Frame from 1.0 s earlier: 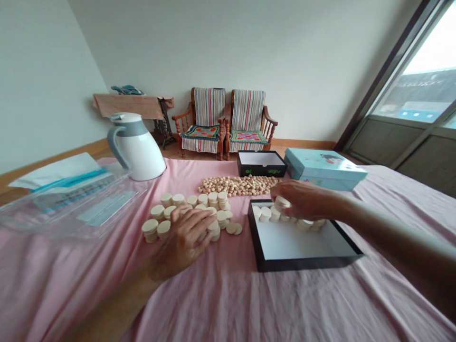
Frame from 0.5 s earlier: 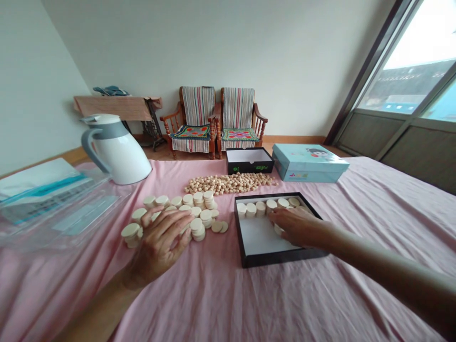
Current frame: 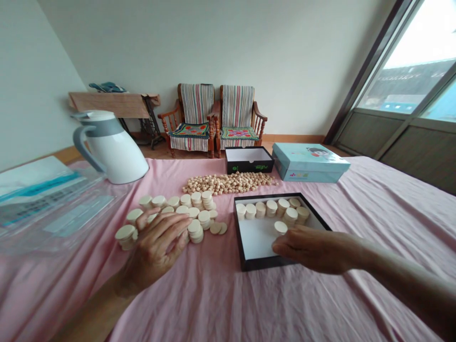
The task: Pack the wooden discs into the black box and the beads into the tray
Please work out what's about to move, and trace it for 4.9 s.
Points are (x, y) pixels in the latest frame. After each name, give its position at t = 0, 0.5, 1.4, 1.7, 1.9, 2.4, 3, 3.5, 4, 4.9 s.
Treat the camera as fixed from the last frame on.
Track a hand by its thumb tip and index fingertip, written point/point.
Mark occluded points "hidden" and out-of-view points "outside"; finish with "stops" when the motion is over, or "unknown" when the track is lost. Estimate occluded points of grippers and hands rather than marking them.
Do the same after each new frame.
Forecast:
stack of wooden discs: (281, 229) (278, 218) hidden hidden hidden hidden hidden hidden (278, 219) (278, 219)
left hand: (184, 234)/(194, 224) (184, 233)/(193, 225) (175, 230)/(187, 224) (176, 231)/(187, 226) (177, 231)/(186, 227) (176, 231)/(186, 226) (176, 230)/(186, 227) (176, 231)/(185, 223) (221, 216)/(220, 218) (218, 224)/(221, 224)
right hand: (286, 249)/(289, 261) (285, 234)/(284, 245) (219, 217)/(212, 214) (219, 218)/(213, 214) (218, 217)/(209, 213) (221, 212)/(218, 212) (218, 226)/(220, 219) (226, 202)/(225, 199) (337, 183)/(329, 184) (309, 191)/(306, 196)

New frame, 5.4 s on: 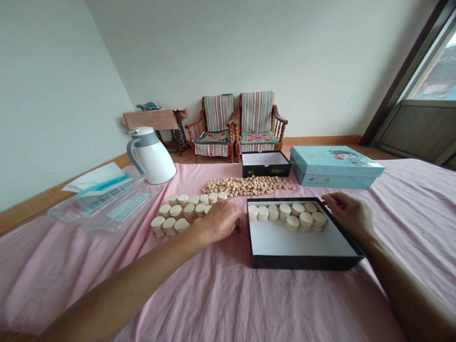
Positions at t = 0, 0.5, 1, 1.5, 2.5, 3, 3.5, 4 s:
few loose wooden discs: (237, 226) (238, 226) (249, 204) (297, 216) (294, 216) stops
left hand: (233, 222)/(235, 225) (234, 225)/(235, 232) (251, 207)/(250, 209) (294, 220)/(296, 216) (290, 228)/(287, 232) (262, 207)/(269, 207) (191, 205)/(195, 201) (184, 207)/(189, 204)
right hand: (326, 196)/(324, 201) (326, 197)/(324, 201) (326, 196)/(324, 201) (325, 197)/(322, 202) (324, 198)/(322, 203) (326, 198)/(324, 202) (288, 187)/(285, 190) (223, 205)/(221, 195)

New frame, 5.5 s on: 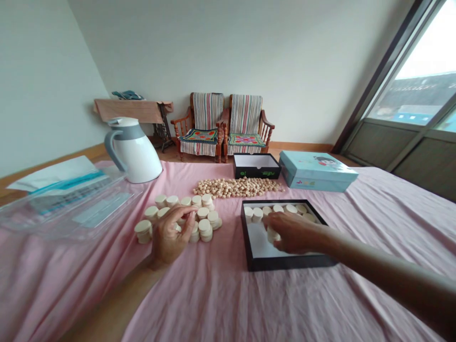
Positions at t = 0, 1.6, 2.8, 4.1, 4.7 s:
stack of wooden discs: (273, 234) (274, 222) hidden hidden hidden
stack of wooden discs: (207, 199) (207, 199) (207, 201) (265, 224) (260, 235)
left hand: (193, 214)/(198, 210) (196, 215)/(199, 212) (179, 209)/(183, 206) (186, 213)/(190, 209) (278, 290)/(272, 253)
right hand: (278, 240)/(269, 232) (272, 226)/(270, 243) (212, 210)/(203, 200) (268, 232)/(256, 221) (264, 242)/(255, 235)

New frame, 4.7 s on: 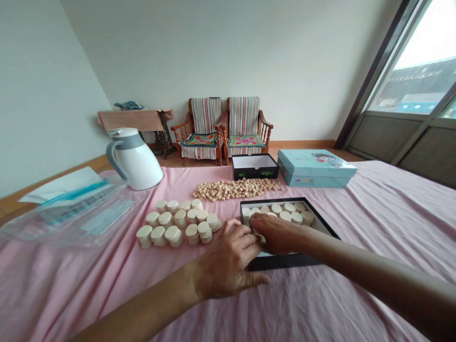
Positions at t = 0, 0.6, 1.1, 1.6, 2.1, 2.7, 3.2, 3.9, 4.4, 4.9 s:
stack of wooden discs: (258, 235) (258, 234) (257, 232) (257, 232) (258, 221) (261, 220) (260, 223) (262, 221) (262, 221) hidden
left hand: (273, 288)/(269, 252) (271, 275)/(264, 245) (261, 261)/(256, 240) (225, 238)/(231, 236) (222, 234)/(227, 236) (221, 233)/(226, 235) (218, 231)/(225, 233) (217, 231)/(223, 233) (200, 227)/(207, 229) (174, 221)/(180, 223)
right hand: (262, 242)/(254, 235) (262, 241)/(252, 232) (267, 233)/(255, 225) (266, 250)/(250, 258) (269, 231)/(258, 235) (260, 238)/(247, 238) (271, 223)/(258, 225) (285, 222)/(275, 228) (290, 202)/(280, 202) (238, 219)/(228, 217)

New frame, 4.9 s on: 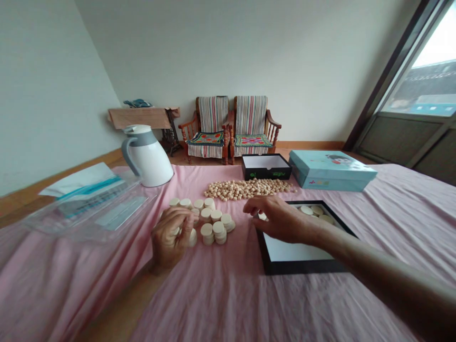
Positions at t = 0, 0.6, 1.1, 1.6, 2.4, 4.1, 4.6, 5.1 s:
stack of wooden discs: (227, 221) (226, 222) (226, 222) (225, 220) (274, 241) (266, 224) stops
right hand: (256, 220)/(246, 217) (229, 231)/(227, 223) (232, 230)/(228, 221) (230, 226)/(228, 222) (283, 251)/(272, 244) (269, 238)/(287, 245) (274, 237)/(268, 249) (288, 222)/(279, 229)

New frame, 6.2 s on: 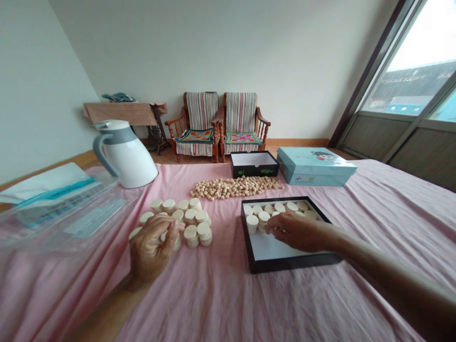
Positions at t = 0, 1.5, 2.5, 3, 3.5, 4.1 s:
stack of wooden discs: (201, 218) (201, 218) (205, 216) (261, 213) (278, 239) (272, 251)
left hand: (177, 225)/(183, 230) (166, 224)/(174, 228) (161, 221)/(170, 228) (169, 222)/(175, 227) (174, 223)/(180, 227) (180, 225)/(187, 230)
right hand: (276, 231)/(269, 237) (226, 219)/(217, 213) (212, 225)/(210, 221) (270, 226)/(264, 221) (289, 250)/(277, 244) (291, 255)/(273, 250)

